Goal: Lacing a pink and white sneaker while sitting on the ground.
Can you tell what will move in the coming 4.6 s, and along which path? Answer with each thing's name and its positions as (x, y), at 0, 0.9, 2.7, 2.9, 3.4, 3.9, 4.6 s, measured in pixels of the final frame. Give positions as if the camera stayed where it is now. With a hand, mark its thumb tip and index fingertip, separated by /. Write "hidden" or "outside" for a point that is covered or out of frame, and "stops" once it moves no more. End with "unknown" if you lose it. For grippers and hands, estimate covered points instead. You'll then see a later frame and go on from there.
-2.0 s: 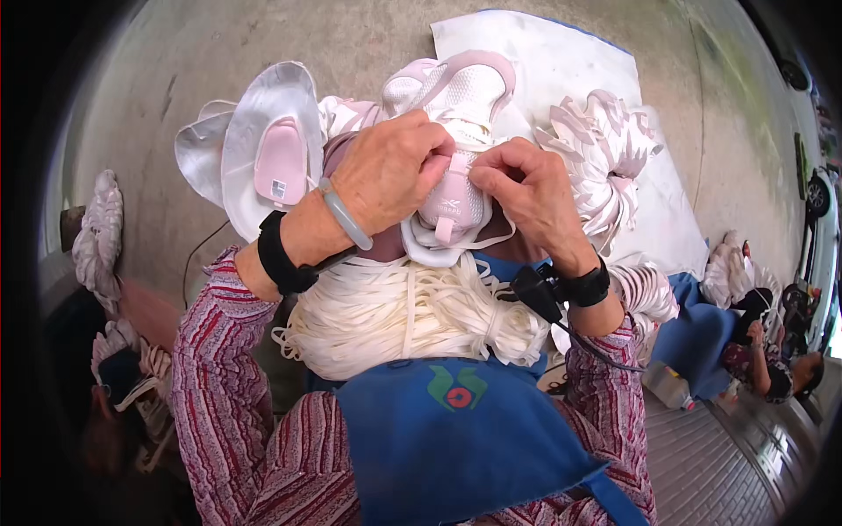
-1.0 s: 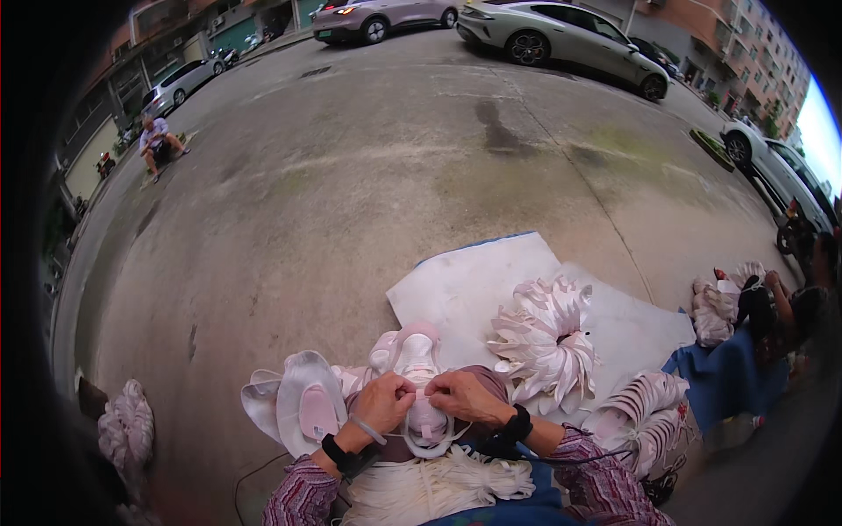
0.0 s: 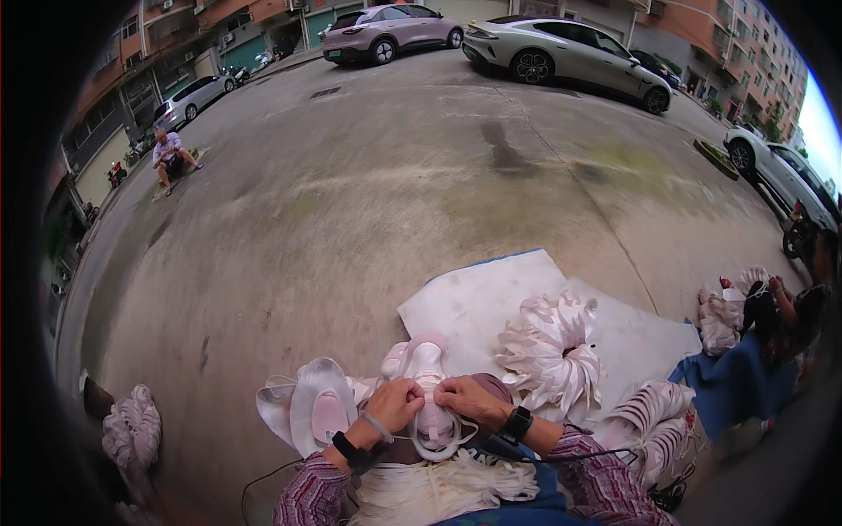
left hand: (420, 399)/(417, 395) (424, 394)/(423, 388) (372, 364)/(384, 376) (339, 356)/(351, 364) (184, 364)/(181, 371) (214, 368)/(220, 374) (420, 387)/(412, 383)
right hand: (435, 399)/(439, 404) (443, 391)/(443, 386) (456, 408)/(462, 398) (458, 402)/(462, 403) (483, 368)/(494, 386) (510, 364)/(514, 369) (445, 386)/(448, 378)

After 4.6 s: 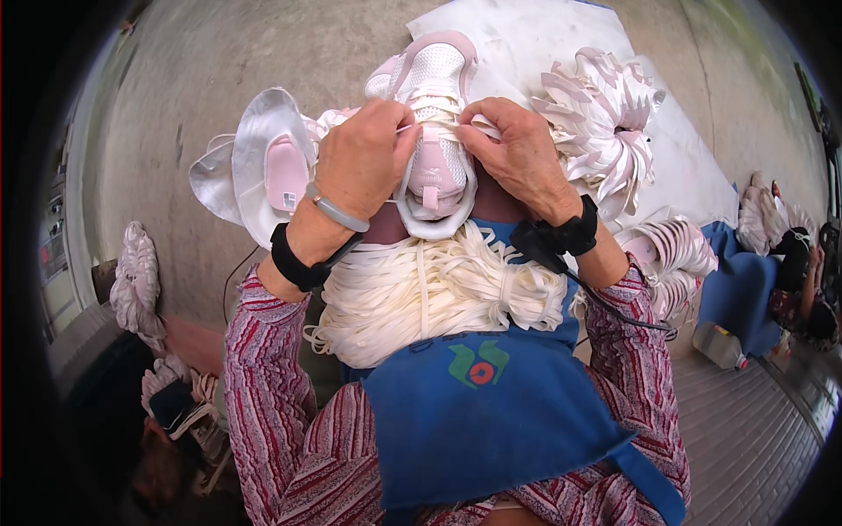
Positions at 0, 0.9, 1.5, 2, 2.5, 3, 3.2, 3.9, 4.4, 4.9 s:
left hand: (418, 131)/(405, 124) (402, 117)/(402, 128) (402, 145)/(392, 143) (392, 149)/(391, 142) (342, 161)/(328, 156) (406, 159)/(405, 131) (392, 154)/(391, 127) (398, 165)/(393, 121) (411, 172)/(399, 150) (407, 170)/(399, 132)
right hand: (460, 134)/(466, 121) (472, 117)/(478, 122) (474, 135)/(479, 134) (473, 133)/(479, 140) (468, 132)/(480, 138) (474, 153)/(489, 159) (469, 156)/(487, 150) (493, 158)/(494, 149) (496, 165)/(492, 153) (484, 158)/(480, 138)

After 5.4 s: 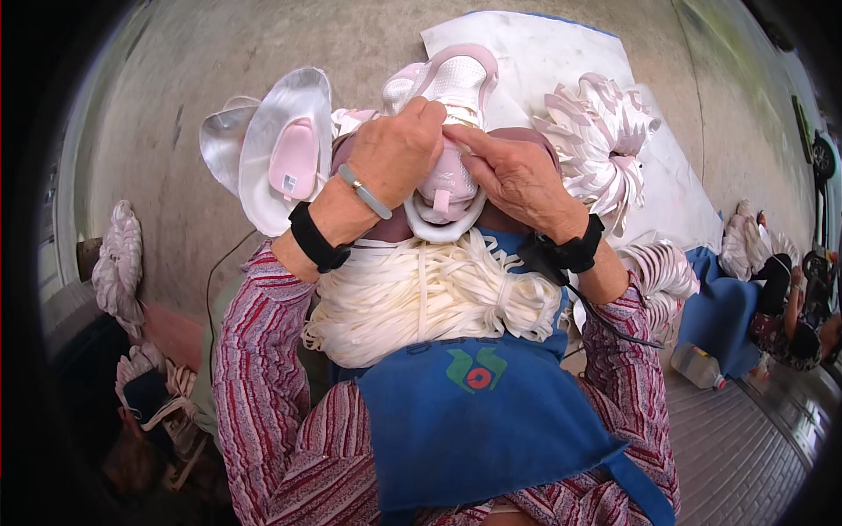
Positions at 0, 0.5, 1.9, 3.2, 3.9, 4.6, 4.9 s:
white flat shoelace: (457, 121) (452, 132) (459, 139) (450, 132) (446, 131) (450, 119) (448, 134)
left hand: (432, 129)/(431, 120) (409, 134)/(391, 145) (399, 143)/(407, 141) (415, 169)/(410, 133) (394, 161)/(399, 147) (410, 151)/(418, 148) (430, 169)/(427, 167)
right hand: (470, 160)/(454, 135) (508, 148)/(506, 143) (660, 134)/(644, 114) (512, 198)/(509, 183) (498, 160)/(499, 155) (481, 150)/(485, 153) (475, 163)/(483, 156)

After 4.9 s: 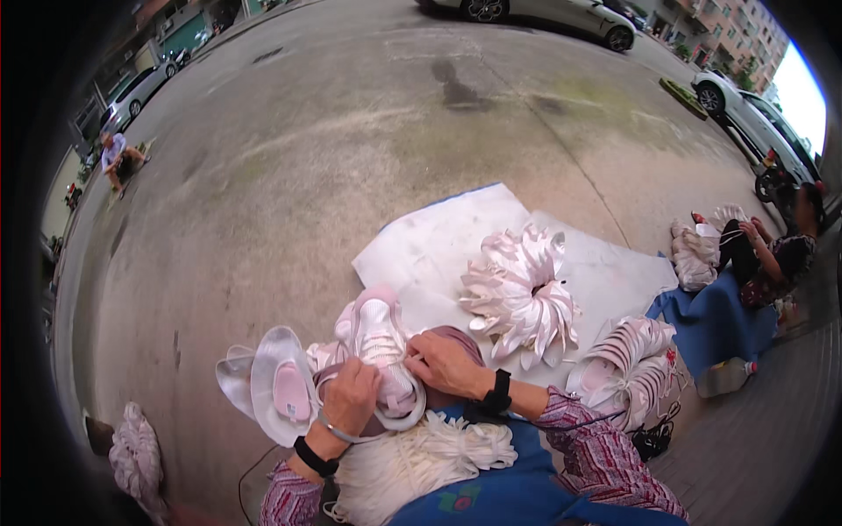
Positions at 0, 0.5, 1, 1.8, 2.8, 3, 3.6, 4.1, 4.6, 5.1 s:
pink and white sneaker upper: (385, 355) (381, 344) (382, 345) (382, 345) (386, 345) (379, 357) (370, 363) (367, 365) (375, 356) (382, 356)
white flat shoelace: (383, 350) (382, 336) (384, 337) (383, 337) (382, 340) (376, 350) (371, 366) (375, 382) (380, 375) (380, 361)
left hand: (379, 378)/(376, 377) (400, 363)/(396, 358) (403, 361)/(400, 355) (403, 362)/(403, 356) (407, 361)/(402, 361) (397, 367)/(393, 368) (402, 498)/(405, 493) (383, 428)/(388, 443) (403, 379)/(418, 391) (379, 400)/(389, 414)
right hand: (409, 362)/(415, 355) (411, 369)/(414, 351) (414, 367)/(418, 357) (413, 354)/(418, 354) (418, 371)/(413, 359) (413, 377)/(406, 359) (408, 406)/(377, 392) (406, 448)/(424, 448) (388, 499)/(385, 490) (433, 355)/(428, 351)

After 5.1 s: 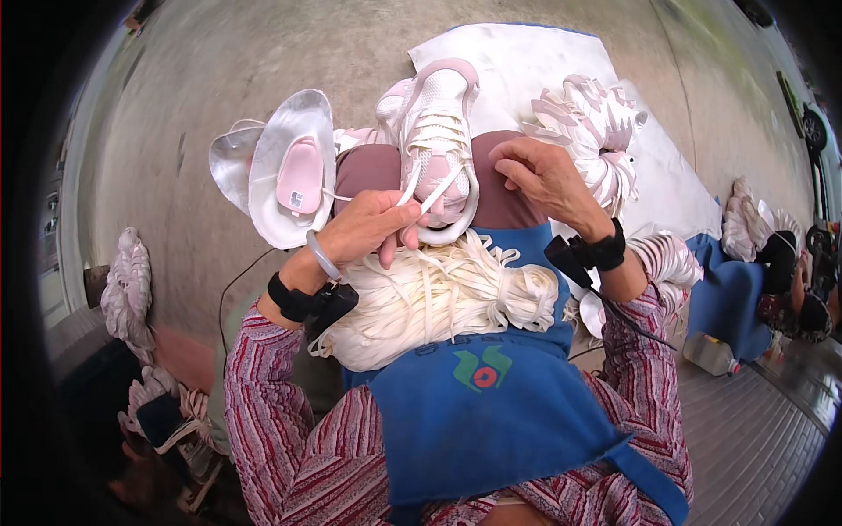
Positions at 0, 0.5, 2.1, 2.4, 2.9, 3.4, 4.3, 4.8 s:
white flat shoelace: (434, 155) (439, 152) (434, 135) (436, 140) (435, 140) (431, 140) (437, 138) (438, 135)
left hand: (419, 205)/(423, 227) (407, 193)/(409, 215) (380, 125)/(375, 130) (374, 143)/(370, 147) (418, 208)/(396, 205) (410, 167)/(408, 180) (432, 138)/(445, 149) (429, 171)/(427, 181)
right hand: (504, 168)/(497, 162) (474, 161)/(472, 151) (488, 128)/(491, 126) (495, 139)/(494, 132) (468, 170)/(461, 160) (460, 139)/(463, 135) (451, 150)/(441, 139) (457, 124)/(442, 141)

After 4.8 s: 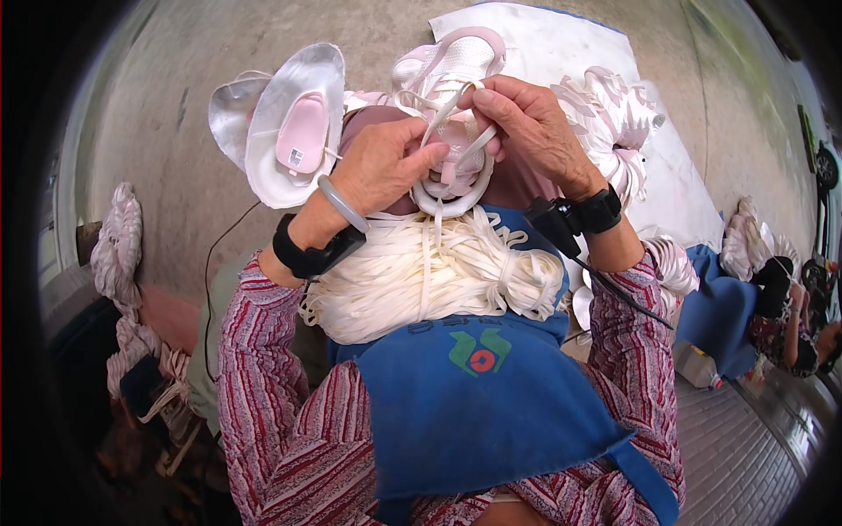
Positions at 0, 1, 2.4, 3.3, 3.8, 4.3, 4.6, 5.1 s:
pink and white sneaker upper: (458, 121) (450, 130) (458, 122) (455, 120) (463, 120) (482, 154) (494, 172) (507, 190)
white flat shoelace: (457, 103) (443, 112) (454, 112) (445, 104) (448, 94) (478, 92) (494, 98) (496, 111)
left hand: (442, 139)/(438, 150) (349, 50)/(376, 77) (416, 100)/(411, 102) (408, 95)/(392, 106) (381, 69)/(385, 64) (454, 14)/(460, 20) (489, 7)/(491, 17) (495, 9)/(501, 20)
right hand: (479, 93)/(461, 109) (530, 85)/(514, 85) (506, 133)/(504, 135) (485, 92)/(490, 95) (504, 77)/(490, 89) (510, 47)/(519, 60) (542, 44)/(536, 40) (554, 36)/(552, 49)

